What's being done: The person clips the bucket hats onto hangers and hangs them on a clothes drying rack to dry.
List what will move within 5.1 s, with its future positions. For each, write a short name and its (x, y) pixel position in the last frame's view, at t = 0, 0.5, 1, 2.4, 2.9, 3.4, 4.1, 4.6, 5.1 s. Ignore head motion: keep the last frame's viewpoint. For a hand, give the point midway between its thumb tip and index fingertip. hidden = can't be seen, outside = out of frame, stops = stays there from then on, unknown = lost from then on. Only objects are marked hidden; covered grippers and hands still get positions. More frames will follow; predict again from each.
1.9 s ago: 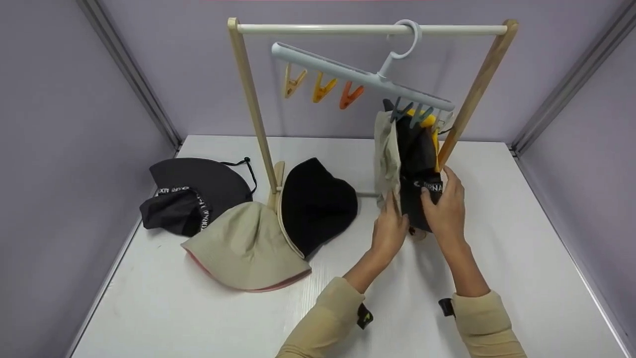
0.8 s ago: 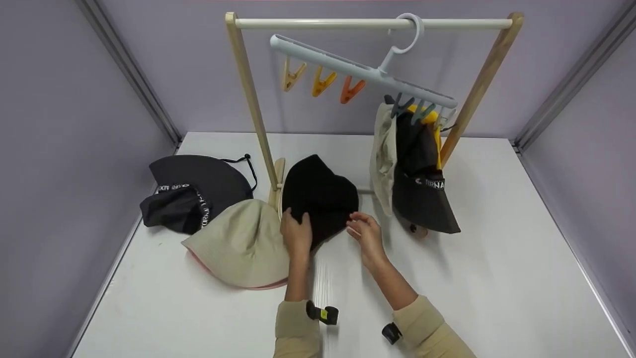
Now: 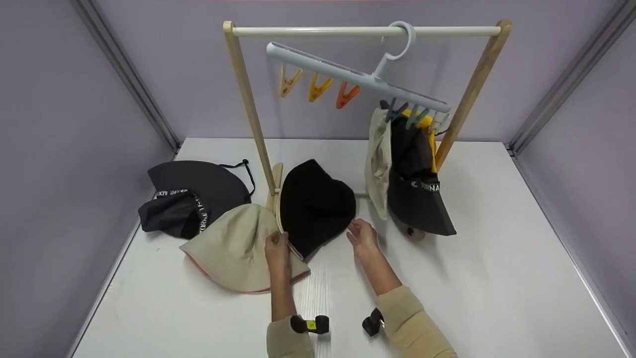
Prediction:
black bucket hat: (315, 206) (316, 204) (322, 204) (330, 198) (330, 197) (333, 205) stops
left hand: (279, 233) (297, 236) (301, 232) (333, 222) (333, 198) (328, 183) (324, 178) stops
right hand: (351, 220) (341, 227) (332, 231) (346, 210) (343, 214) (338, 220) (338, 192) (352, 115) (350, 93)

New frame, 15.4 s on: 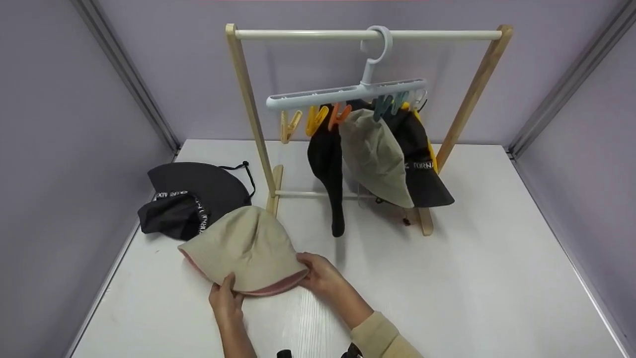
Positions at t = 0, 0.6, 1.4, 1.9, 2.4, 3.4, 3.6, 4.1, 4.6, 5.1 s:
beige bucket hat with pink lining: (245, 252) (247, 250) (273, 257) (300, 239) (311, 233) (303, 240) (303, 230) (310, 224) (314, 221) (315, 229)
left hand: (227, 272) (235, 267) (229, 264) (257, 254) (288, 224) (292, 191) (289, 187) (302, 187) (307, 209) (302, 216)
right hand: (293, 255) (293, 252) (310, 251) (325, 246) (329, 244) (329, 246) (326, 252) (320, 263) (315, 272) (311, 277)

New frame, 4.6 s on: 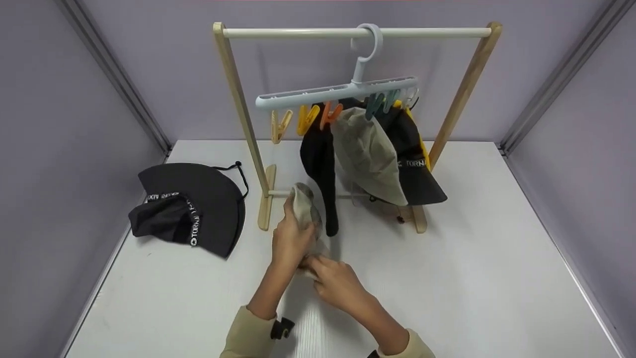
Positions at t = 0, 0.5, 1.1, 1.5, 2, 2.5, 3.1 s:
beige bucket hat with pink lining: (307, 221) (309, 229) (311, 247) stops
right hand: (309, 272) (305, 277) (307, 248) (323, 162) (307, 126) (309, 110) (308, 115)

